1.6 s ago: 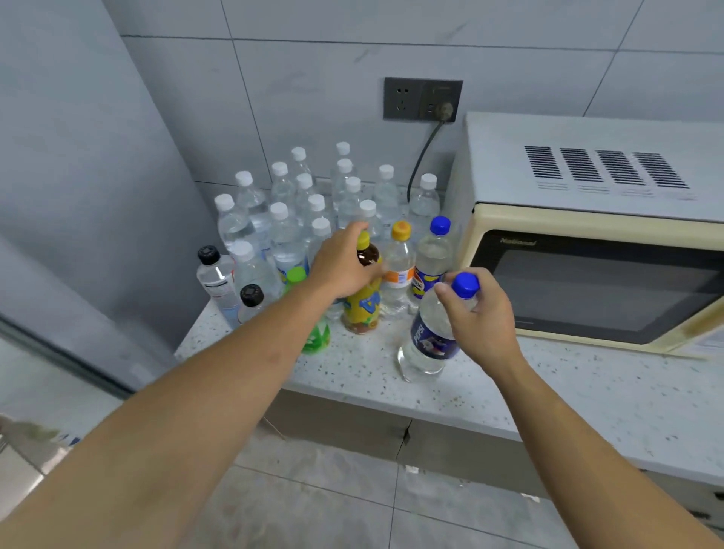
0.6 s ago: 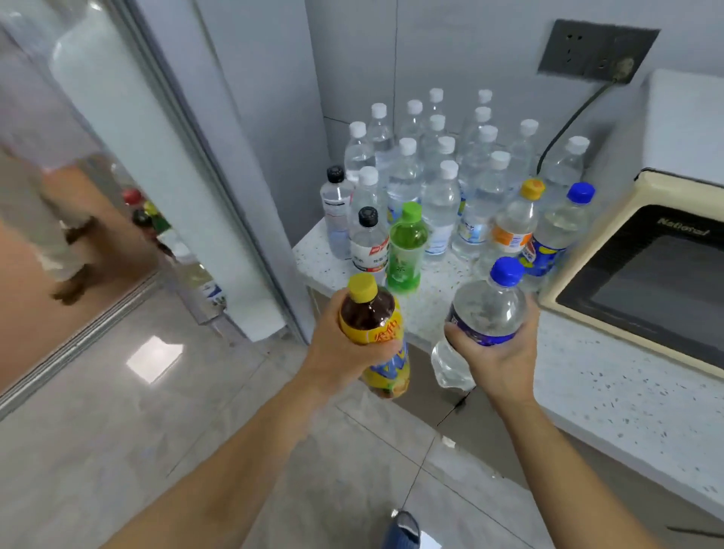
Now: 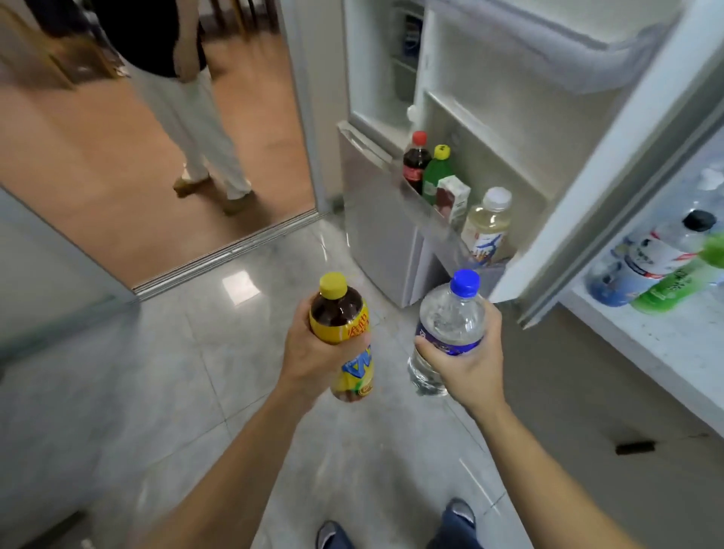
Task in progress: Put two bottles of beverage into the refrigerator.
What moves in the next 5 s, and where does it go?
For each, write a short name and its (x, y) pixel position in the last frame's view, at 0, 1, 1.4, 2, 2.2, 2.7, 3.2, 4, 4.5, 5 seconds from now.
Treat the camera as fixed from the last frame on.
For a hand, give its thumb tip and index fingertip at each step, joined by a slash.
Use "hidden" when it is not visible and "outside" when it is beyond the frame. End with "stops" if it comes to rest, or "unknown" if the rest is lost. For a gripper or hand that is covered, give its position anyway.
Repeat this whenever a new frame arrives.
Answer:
yellow-label iced tea bottle: (343, 337) (296, 145) (314, 83) (368, 49) (380, 50) (373, 48) (354, 40) (352, 58) (403, 27) (419, 22)
clear Pepsi bottle with blue cap: (447, 334) (347, 147) (344, 85) (393, 49) (395, 46) (381, 37) (382, 58) (365, 62) (400, 23) (431, 27)
left hand: (367, 341)/(339, 300) (315, 161)/(307, 143) (331, 103)/(327, 83) (381, 68)/(379, 51) (391, 66)/(392, 54) (398, 54)/(399, 55) (369, 44)/(373, 46) (353, 72)/(352, 87) (408, 40)/(407, 46) (411, 57)/(425, 51)
right hand: (418, 342)/(463, 297) (338, 173)/(371, 148) (346, 116)/(372, 92) (389, 70)/(419, 58) (393, 66)/(422, 54) (405, 26)/(413, 57) (412, 71)/(418, 81) (368, 90)/(383, 104) (403, 40)/(424, 49) (425, 59)/(450, 54)

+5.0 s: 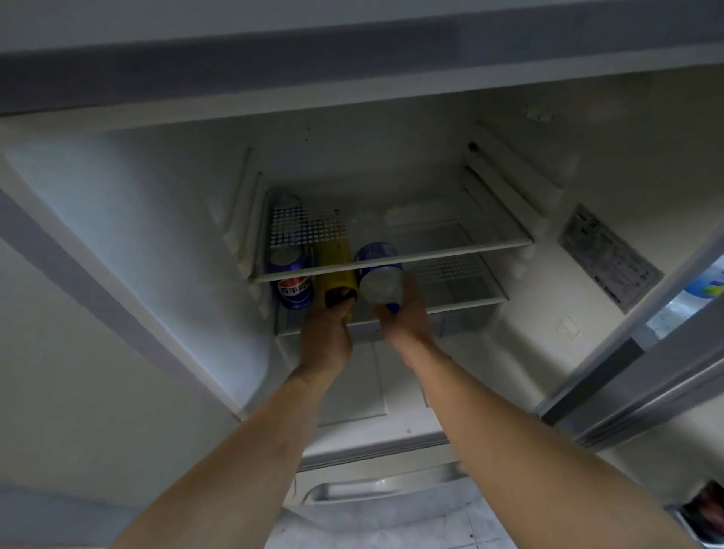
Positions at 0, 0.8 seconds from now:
yellow-label iced tea bottle: (335, 272) (310, 277)
clear Pepsi bottle with blue cap: (379, 269) (352, 268)
left hand: (346, 315)/(353, 292) (371, 370)/(368, 344)
right hand: (373, 302)/(398, 271) (438, 373)/(440, 364)

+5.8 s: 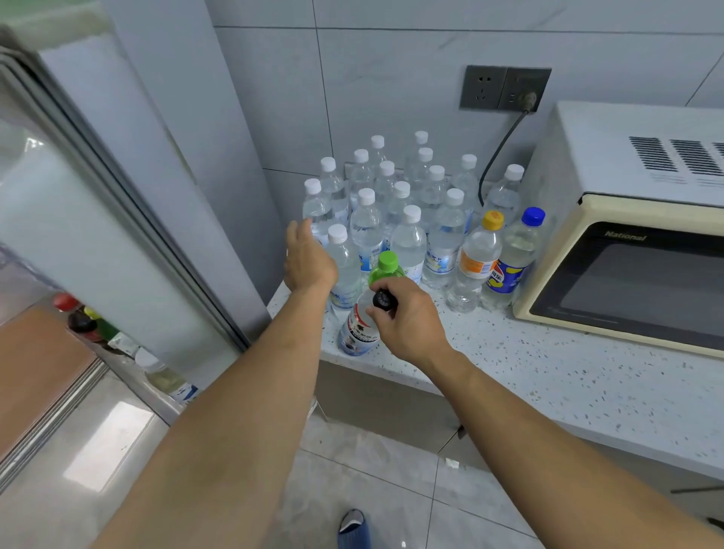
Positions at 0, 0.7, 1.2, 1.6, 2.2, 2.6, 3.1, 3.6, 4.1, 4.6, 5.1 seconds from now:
black-capped bottle with white and red label: hidden (332, 312) (442, 335) (441, 326) (342, 422) outside outside outside outside outside outside
black-capped bottle with white and red label: (366, 323) (407, 335) (491, 337) (492, 333) (425, 389) (244, 477) outside outside outside outside (29, 193)
left hand: (315, 251)/(308, 221) (338, 300)/(337, 282) (448, 309)/(450, 294) (462, 346)/(436, 298) (363, 433)/(345, 396) (162, 547)/(145, 510) outside outside outside outside (16, 191)/(29, 163)
right hand: (372, 308)/(373, 289) (403, 302)/(415, 287) (490, 308)/(505, 290) (464, 353)/(502, 315) (404, 407)/(422, 374) (220, 512)/(233, 463) outside outside outside outside/(23, 219) (36, 194)/(59, 184)

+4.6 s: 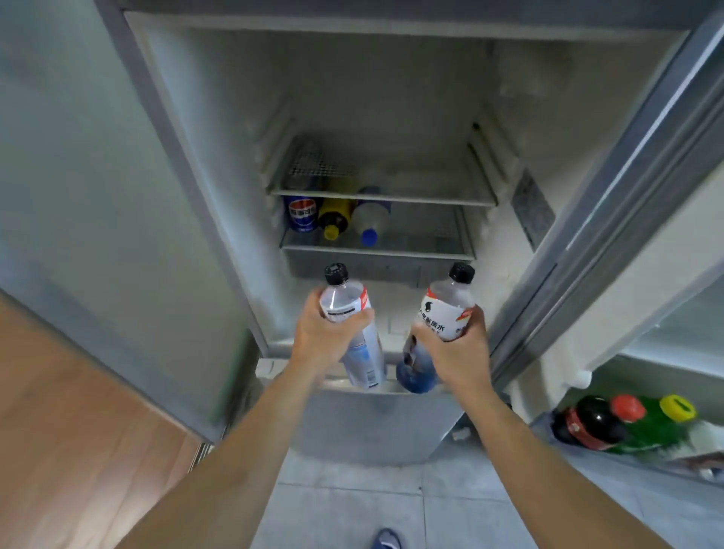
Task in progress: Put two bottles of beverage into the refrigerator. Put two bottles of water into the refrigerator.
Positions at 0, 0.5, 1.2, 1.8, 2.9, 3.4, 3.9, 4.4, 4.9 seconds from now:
black-capped bottle with white and red label: (352, 327) (377, 260) (405, 216) (408, 203) (404, 207) hidden hidden hidden hidden
black-capped bottle with white and red label: (437, 328) (443, 265) (436, 222) (437, 206) (434, 208) hidden hidden hidden hidden
left hand: (372, 312)/(346, 295) (391, 268)/(381, 229) (398, 264)/(421, 244) (407, 240)/(406, 218) (404, 319)/(406, 296) (386, 519)/(390, 500) outside outside outside
right hand: (414, 323)/(449, 306) (423, 270)/(449, 252) (420, 272)/(447, 229) (432, 243)/(436, 233) (455, 384)/(451, 382) outside outside outside outside

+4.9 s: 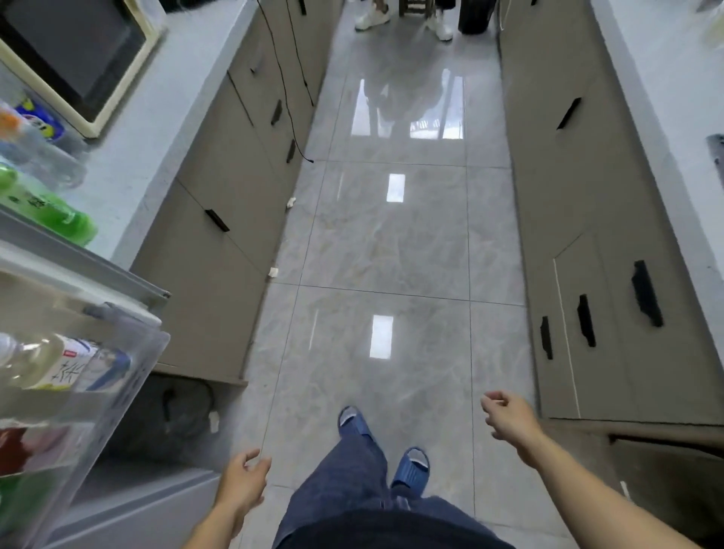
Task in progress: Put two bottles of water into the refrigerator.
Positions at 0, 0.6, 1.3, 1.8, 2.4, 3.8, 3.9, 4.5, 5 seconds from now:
green bottle with green cap: (43, 207) (43, 207) (43, 207) (43, 207) (55, 180) (95, 175) stops
clear water bottle with white cap: hidden outside outside outside outside outside outside (141, 199) (270, 311)
clear water bottle with white cap: hidden outside outside outside outside outside (1, 167) (108, 171) (210, 277)
left hand: (264, 458)/(259, 454) (255, 336)/(251, 338) (211, 260)/(205, 269) (97, 216)/(82, 223) (26, 219)/(1, 228) outside (4, 205)/outside (135, 190)/(116, 212) (241, 313)/(250, 346)
right hand: (483, 400)/(483, 402) (409, 251)/(410, 255) (298, 178)/(300, 179) (42, 179)/(21, 164) (20, 155)/outside outside outside (90, 171)/(89, 175) (191, 285)/(188, 302)

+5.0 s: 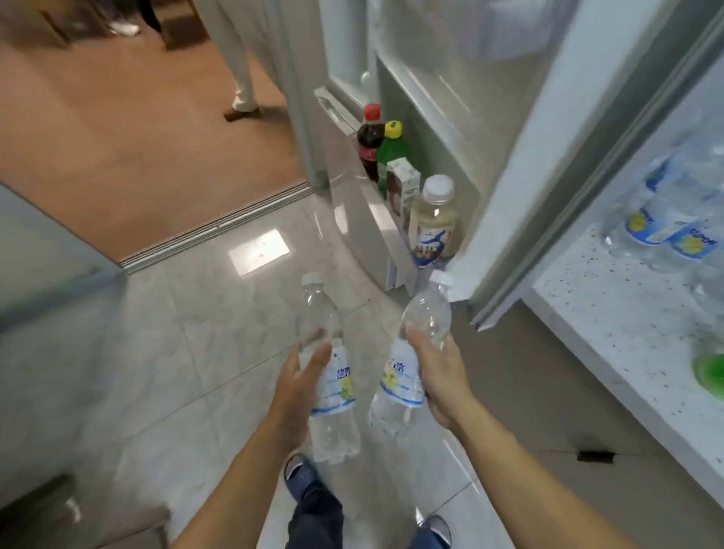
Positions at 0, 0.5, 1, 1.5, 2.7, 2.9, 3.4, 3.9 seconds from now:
clear water bottle with white cap: (327, 369) (222, 272) (227, 153) (266, 56) outside outside outside outside
clear water bottle with white cap: (411, 355) (283, 261) (279, 150) (298, 46) outside outside outside outside
left hand: (334, 343)/(328, 335) (229, 266)/(228, 251) (239, 155)/(232, 142) (276, 60)/(273, 44) outside outside outside outside
right hand: (403, 331)/(403, 322) (274, 263)/(307, 249) (275, 160)/(298, 151) (304, 65)/(323, 55) outside outside outside outside

